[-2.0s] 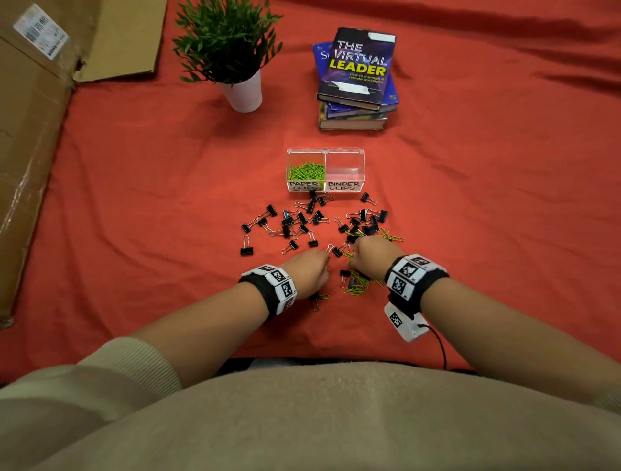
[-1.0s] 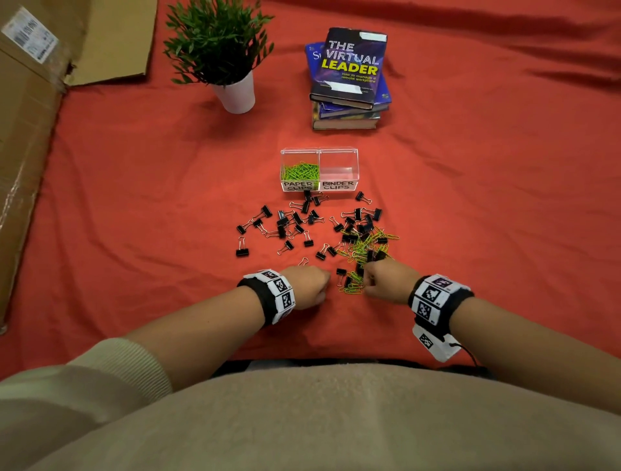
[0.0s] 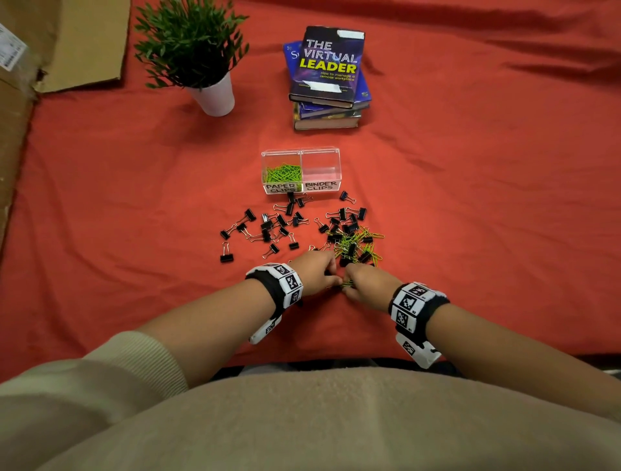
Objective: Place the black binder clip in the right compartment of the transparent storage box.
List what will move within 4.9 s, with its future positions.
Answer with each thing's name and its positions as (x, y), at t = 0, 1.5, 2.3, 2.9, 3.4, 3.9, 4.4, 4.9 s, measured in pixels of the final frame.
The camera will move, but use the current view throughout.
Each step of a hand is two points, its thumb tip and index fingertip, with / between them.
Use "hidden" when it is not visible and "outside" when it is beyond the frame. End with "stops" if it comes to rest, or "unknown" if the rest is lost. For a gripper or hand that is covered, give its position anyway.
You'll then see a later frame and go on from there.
bunch of green paper clips: (347, 283) hidden (368, 267) (361, 250) (355, 236) (285, 156) hidden hidden
left hand: (342, 279)/(333, 273) (318, 265)/(317, 257) (302, 227)/(309, 230) (336, 261)/(326, 246) (319, 255)/(322, 250) (313, 255)/(320, 246) (320, 256)/(324, 247) (303, 168)/(298, 172)
right hand: (343, 288)/(349, 281) (332, 287)/(338, 273) (354, 255)/(347, 262) (342, 284)/(352, 277) (343, 252)/(349, 250) (286, 162)/(287, 164) (306, 153)/(298, 152) (370, 244)/(369, 242)

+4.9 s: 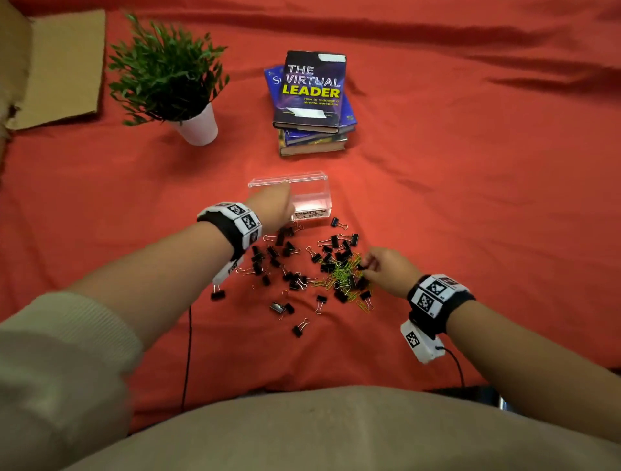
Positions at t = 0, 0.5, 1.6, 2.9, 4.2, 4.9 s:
left hand: (292, 200)/(287, 204) (302, 213)/(302, 206) (300, 257)/(312, 258) (322, 263)/(322, 253) (314, 251)/(326, 260) (327, 271)/(330, 264)
right hand: (366, 273)/(364, 270) (354, 274)/(347, 269) (353, 261)/(352, 255) (342, 262)/(328, 254) (361, 250)/(355, 255) (348, 273)/(348, 261)

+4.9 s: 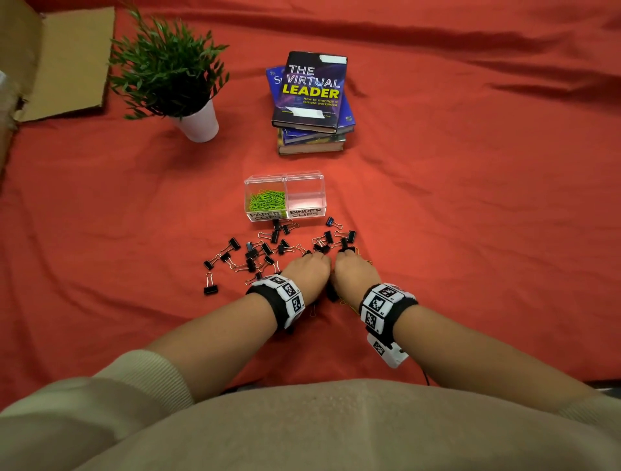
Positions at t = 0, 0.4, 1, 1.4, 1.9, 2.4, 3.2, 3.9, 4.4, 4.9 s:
bunch of green paper clips: hidden hidden hidden hidden (351, 255) hidden hidden hidden (384, 270) hidden
left hand: (319, 269)/(322, 263) (320, 269)/(318, 267) (317, 273)/(314, 277) (315, 293)/(312, 284) (300, 250)/(310, 252) (310, 255)/(309, 248) (276, 197)/(275, 188) (327, 268)/(326, 259) (329, 265)/(341, 261) (350, 289)/(335, 273)
right hand: (340, 272)/(340, 261) (345, 269)/(341, 263) (325, 273)/(325, 276) (323, 284)/(326, 276) (341, 262)/(340, 262) (367, 263)/(366, 261) (364, 261)/(370, 262) (366, 248)/(364, 256) (376, 258)/(366, 263) (360, 290)/(370, 282)

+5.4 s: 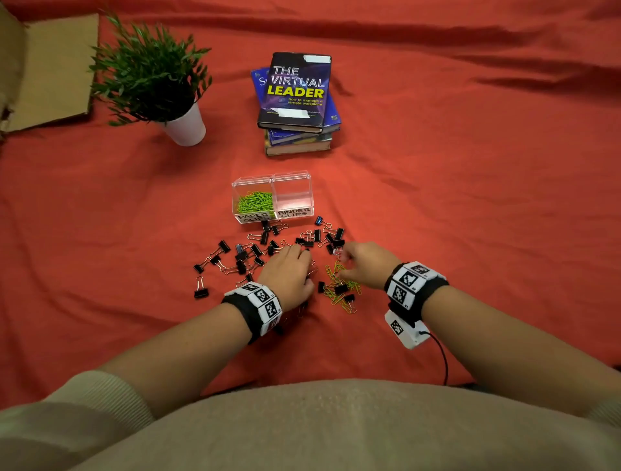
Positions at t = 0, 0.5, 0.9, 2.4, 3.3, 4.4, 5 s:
bunch of green paper clips: hidden hidden hidden (375, 273) (352, 271) hidden hidden
left hand: (311, 278)/(306, 263) (309, 283)/(306, 270) (330, 282)/(322, 266) (326, 285)/(327, 279) (321, 281)/(325, 275) (328, 298)/(325, 285) (319, 260)/(334, 259)
right hand: (340, 273)/(346, 263) (346, 277)/(347, 276) (339, 274)/(338, 264) (361, 264)/(357, 268) (350, 276)/(349, 275) (356, 286)/(364, 292) (356, 285)/(349, 286)

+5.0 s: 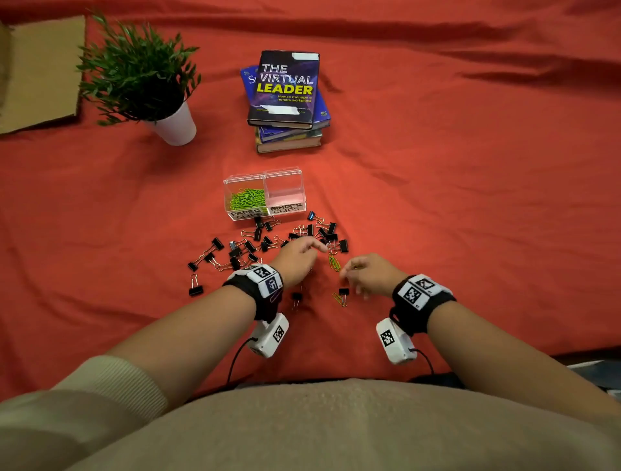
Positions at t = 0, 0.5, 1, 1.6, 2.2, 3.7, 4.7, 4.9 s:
bunch of green paper clips: hidden (364, 269) (348, 269) (326, 269) (243, 179) hidden hidden hidden
black binder clip: (343, 292) (357, 278) hidden hidden (355, 277) stops
black binder clip: hidden hidden hidden hidden hidden (258, 247) (276, 197) hidden
black binder clip: hidden hidden hidden hidden hidden hidden (254, 220) (275, 184)
left hand: (312, 254)/(327, 252) (343, 256)/(325, 254) (324, 261)/(319, 254) (261, 201)/(258, 206) (229, 208)/(233, 203) (237, 255)/(232, 243) (257, 220)/(258, 212) (276, 185)/(275, 178)
right hand: (350, 277)/(342, 279) (361, 279)/(356, 276) (338, 294)/(343, 288) (310, 264)/(305, 269) (247, 186)/(244, 189) (256, 255)/(259, 239) (306, 181)/(304, 181) (317, 226)/(319, 214)

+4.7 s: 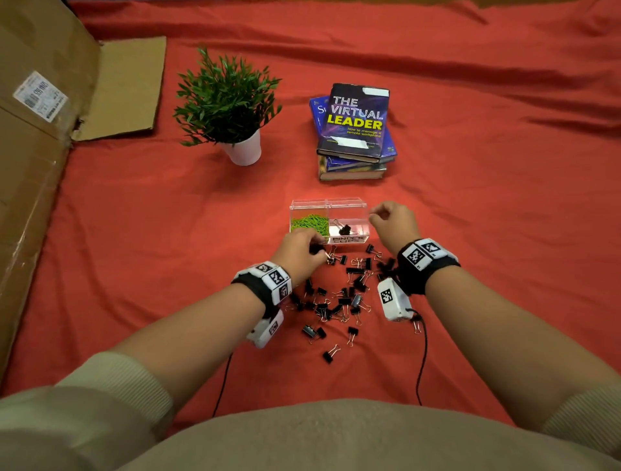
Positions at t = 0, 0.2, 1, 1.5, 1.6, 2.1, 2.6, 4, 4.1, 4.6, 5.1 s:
black binder clip: (316, 249) (341, 216) (354, 225) hidden hidden hidden hidden hidden hidden hidden hidden
black binder clip: hidden hidden (383, 275) (360, 207) (347, 226) hidden hidden hidden hidden hidden hidden
black binder clip: hidden hidden hidden hidden hidden hidden hidden hidden hidden (365, 297) (372, 271)
left hand: (323, 251)/(324, 242) (346, 219)/(345, 211) (325, 271)/(331, 263) (339, 277)/(342, 262) (340, 277)/(342, 263) (339, 279)/(338, 268) (350, 285)/(345, 275) (348, 216)/(352, 214) (351, 221)/(354, 214) (351, 308)/(344, 290) (344, 305)/(340, 294)
right hand: (374, 216)/(371, 216) (378, 261)/(379, 248) (376, 283)/(378, 282) (350, 214)/(350, 210) (356, 213)/(355, 206) (362, 271)/(362, 252) (366, 277)/(359, 266) (374, 258)/(369, 255) (369, 288)/(356, 267) (368, 303)/(358, 292) (367, 268)/(366, 264)

